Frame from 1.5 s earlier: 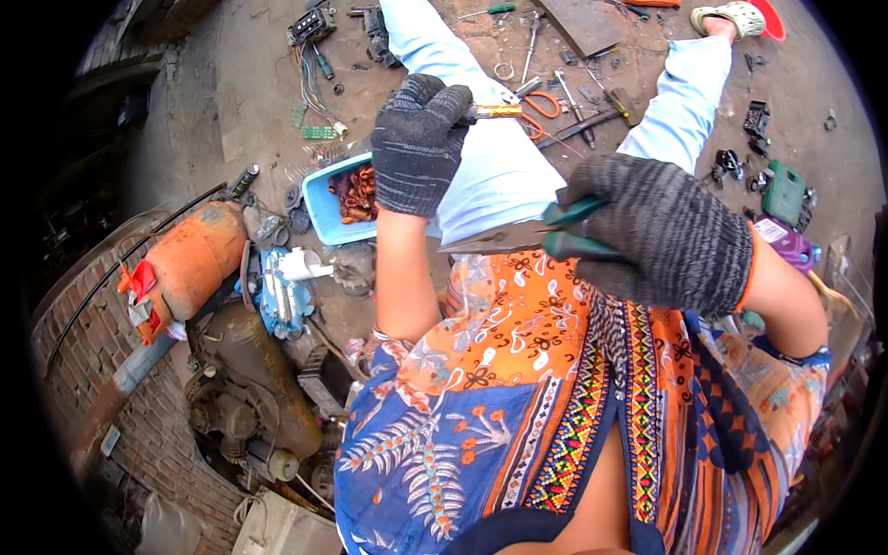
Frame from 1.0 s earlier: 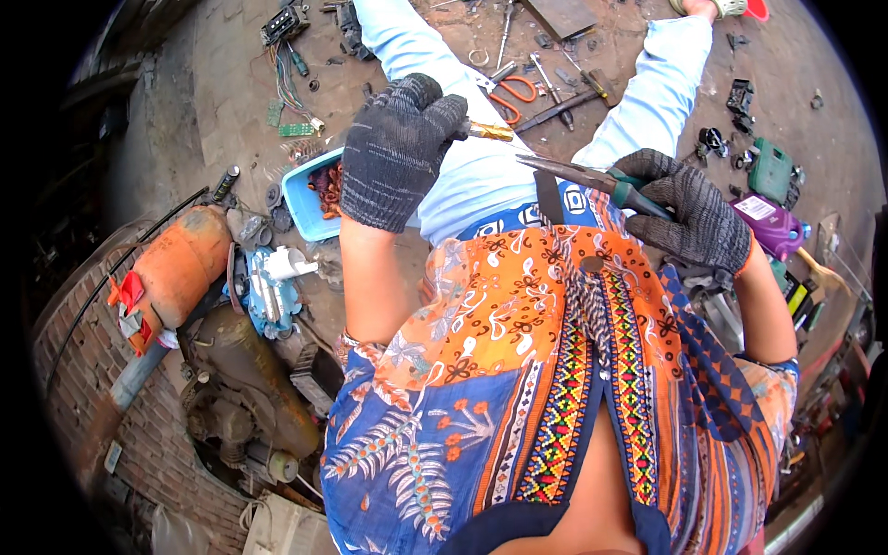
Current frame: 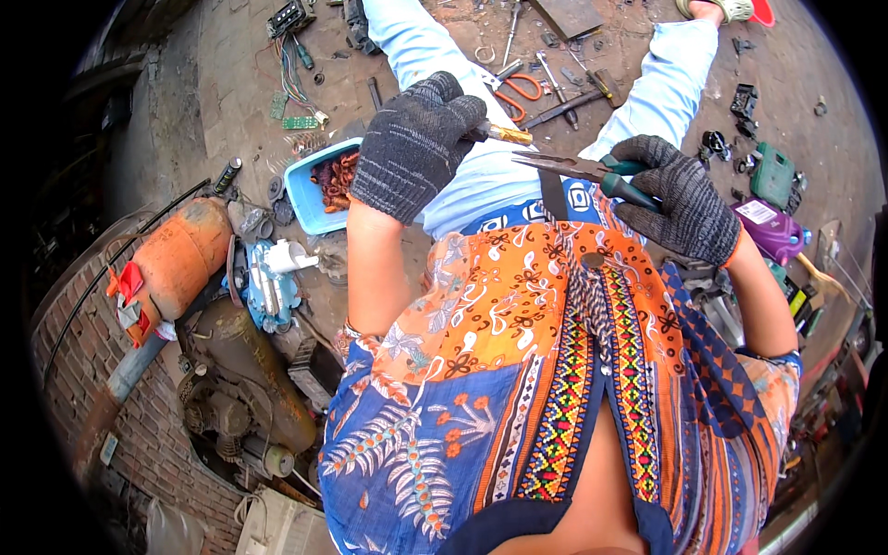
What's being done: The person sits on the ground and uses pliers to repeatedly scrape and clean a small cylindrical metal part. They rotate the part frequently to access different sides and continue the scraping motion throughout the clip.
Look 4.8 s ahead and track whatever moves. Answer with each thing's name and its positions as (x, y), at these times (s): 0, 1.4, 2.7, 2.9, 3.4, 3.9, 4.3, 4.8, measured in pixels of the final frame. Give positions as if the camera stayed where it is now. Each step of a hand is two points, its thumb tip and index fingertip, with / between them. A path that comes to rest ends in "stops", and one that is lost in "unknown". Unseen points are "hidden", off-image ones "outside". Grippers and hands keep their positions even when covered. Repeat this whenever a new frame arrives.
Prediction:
green-handled long-nose pliers: (601, 172) (597, 190) (607, 178) (605, 177) (603, 180) (596, 192) (603, 186) (597, 192)
black and brass cylindrical part with copper winding: (494, 132) (487, 155) (510, 137) (514, 137) (517, 141) (516, 150) (525, 137) (514, 151)
left hand: (466, 135)/(477, 113) (467, 155)/(480, 135) (487, 140)/(497, 120) (492, 141)/(504, 121) (494, 144)/(505, 126) (498, 147)/(513, 128) (511, 143)/(534, 100) (455, 77)/(506, 86)
right hand: (625, 214)/(623, 185) (625, 226)/(619, 198) (627, 213)/(629, 193) (624, 211)/(628, 191) (620, 211)/(626, 191) (619, 225)/(615, 224) (615, 222)/(614, 205) (615, 228)/(615, 216)

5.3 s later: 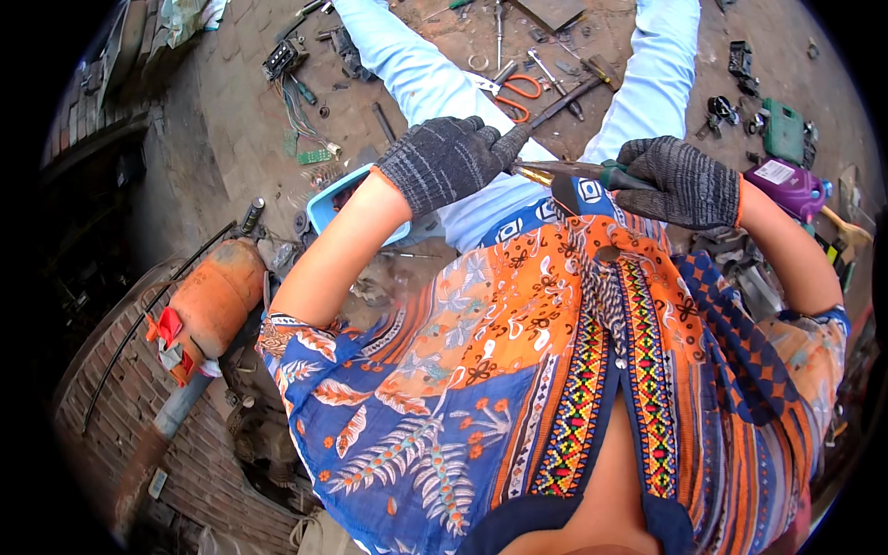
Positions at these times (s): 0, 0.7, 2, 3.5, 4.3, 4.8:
green-handled long-nose pliers: (599, 172) (635, 87) (583, 92) (543, 137) (533, 150) (537, 149)
black and brass cylindrical part with copper winding: (519, 168) (444, 68) hidden (447, 89) (435, 88) (433, 76)
left hand: (476, 161)/(508, 132) (396, 58)/(401, 7) (549, 75)/(542, 11) (380, 39)/(418, 48) (396, 26)/(422, 39) (403, 10)/(419, 36)
right hand: (623, 200)/(631, 189) (653, 134)/(626, 134) (584, 27)/(543, 36) (572, 197)/(576, 182) (561, 199)/(548, 199) (570, 196)/(564, 227)

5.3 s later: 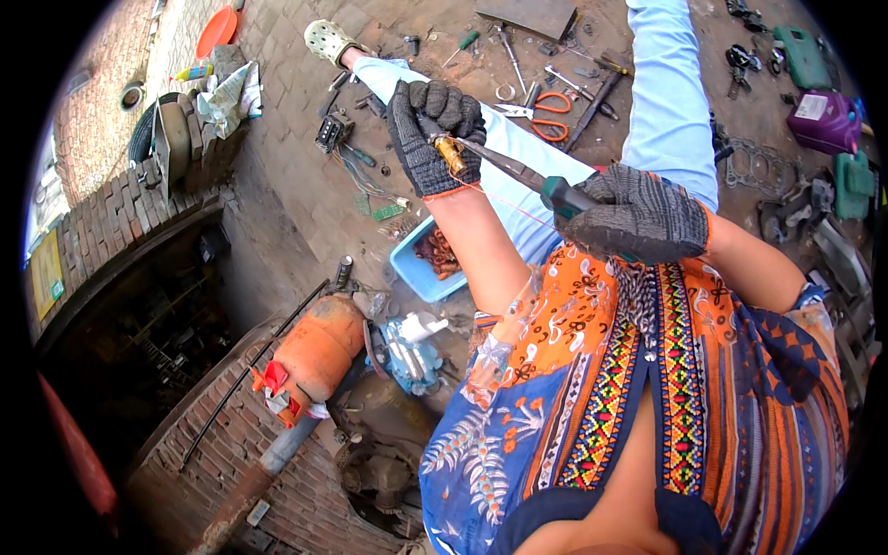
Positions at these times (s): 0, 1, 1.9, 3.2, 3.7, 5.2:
green-handled long-nose pliers: (547, 187) (541, 64) (473, 86) (516, 111) (515, 128) (561, 172)
black and brass cylindrical part with copper winding: (440, 139) (395, 166) (435, 159) (433, 170) (435, 181) (441, 197)
left hand: (396, 90)/(415, 107) (336, 185)/(361, 162) (361, 175)/(389, 149) (383, 126)/(404, 139) (365, 146)/(398, 154) (388, 143)/(416, 156)
right hand: (577, 235)/(571, 230) (540, 132)/(536, 122) (482, 158)/(498, 136) (536, 179)/(544, 161) (539, 211)/(526, 171) (613, 212)/(592, 186)

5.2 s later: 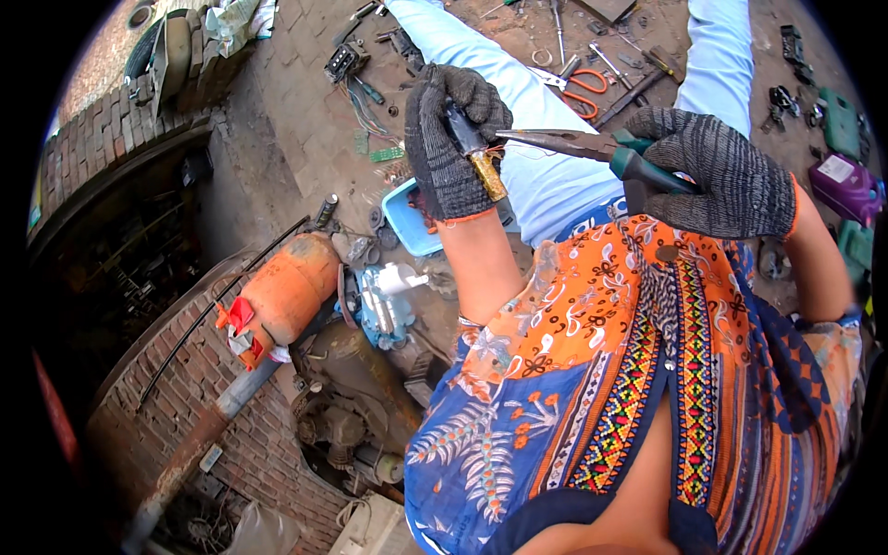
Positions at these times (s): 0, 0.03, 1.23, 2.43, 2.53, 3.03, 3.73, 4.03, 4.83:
green-handled long-nose pliers: (613, 151) (614, 157) (611, 176) (603, 143) (607, 145) (609, 176) (638, 146) (623, 165) (608, 177)
black and brass cylindrical part with copper winding: (473, 148) (473, 150) (487, 173) (511, 100) (518, 97) (525, 122) (513, 120) (518, 112) (525, 117)
left hand: (423, 76)/(454, 97) (425, 76)/(455, 98) (463, 84)/(494, 103) (464, 47)/(507, 48) (468, 44)/(523, 50) (497, 59)/(532, 78) (482, 59)/(524, 78) (474, 48)/(522, 67) (490, 53)/(521, 70)
right hand: (659, 207)/(643, 174) (660, 208)/(644, 176) (669, 223)/(657, 193) (636, 191)/(611, 160) (633, 195)/(615, 161) (638, 238)/(631, 222) (649, 193)/(637, 165) (644, 223)/(641, 194) (643, 245)/(627, 223)

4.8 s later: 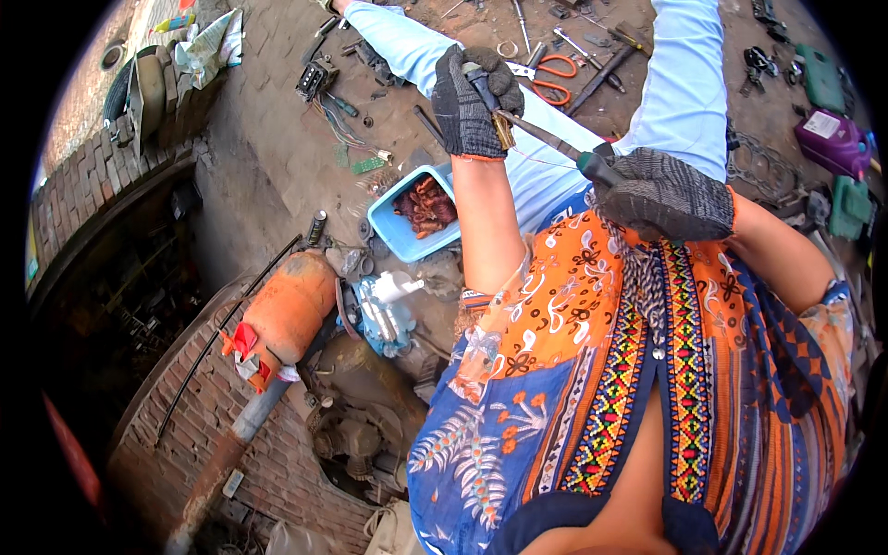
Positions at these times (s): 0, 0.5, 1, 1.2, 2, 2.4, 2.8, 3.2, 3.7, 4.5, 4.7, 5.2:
green-handled long-nose pliers: (581, 160) (589, 165) (600, 145) (590, 152) (582, 170) (585, 179) (596, 129) (596, 29) (658, 2) (652, 8) (654, 2) hidden
black and brass cylindrical part with copper winding: (493, 108) (497, 117) (472, 97) (483, 109) (491, 126) (480, 133) (485, 95) (524, 61) (592, 54) (576, 80) (581, 92) (567, 113)
left hand: (450, 49)/(483, 61) (468, 51)/(493, 72) (430, 31)/(476, 43) (422, 35)/(471, 47) (447, 54)/(493, 73) (445, 61)/(477, 88) (420, 56)/(456, 59) (459, 60)/(484, 48) (538, 63)/(545, 33) (556, 106)/(539, 56) (555, 107)/(558, 82) (554, 147)/(530, 104)
right hand: (625, 225)/(605, 204) (630, 222)/(615, 214) (621, 199)/(616, 187) (619, 203)/(624, 182) (621, 218)/(608, 221) (625, 214)/(618, 225) (615, 178)/(606, 153) (581, 91)/(575, 75) (635, 41)/(613, 37) (618, 70)/(607, 52) (628, 69)/(609, 49) outside

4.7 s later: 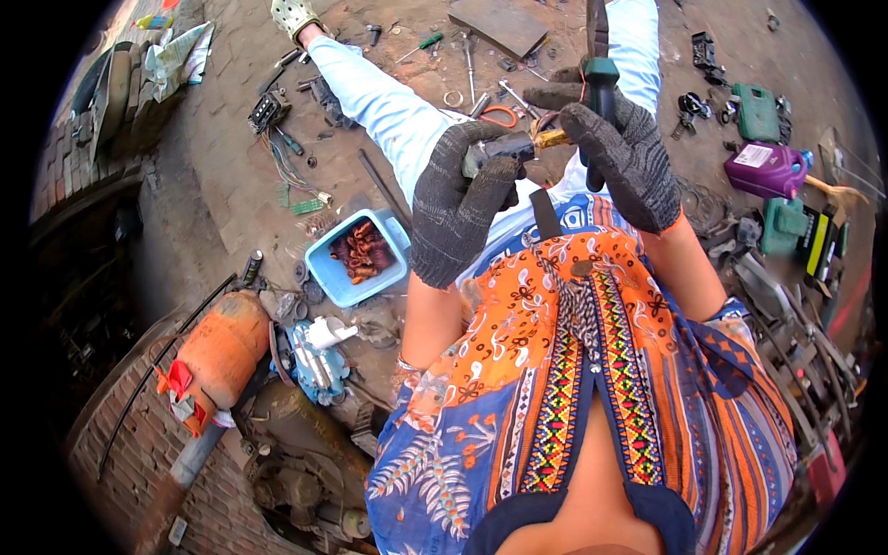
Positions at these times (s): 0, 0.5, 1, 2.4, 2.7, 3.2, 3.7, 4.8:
green-handled long-nose pliers: (598, 64) (707, 40) (695, 54) (538, 180) (539, 182) (553, 170) (544, 183) (553, 205)
black and brass cylindrical part with copper winding: (524, 144) (509, 164) (476, 140) (448, 135) (458, 137) (463, 137) (454, 141) (490, 144)
left hand: (501, 158)/(504, 135) (495, 194)/(476, 155) (442, 176)/(471, 141) (460, 172)/(454, 135) (467, 165)/(463, 136) (474, 161)/(476, 156) (478, 159)/(458, 147) (503, 174)/(504, 177)
right hand: (568, 124)/(552, 106) (678, 51)/(646, 33) (663, 78)/(647, 102) (551, 241)/(555, 227) (547, 239)/(551, 216) (561, 200)/(558, 171) (549, 212)/(555, 179) (600, 221)/(552, 236)

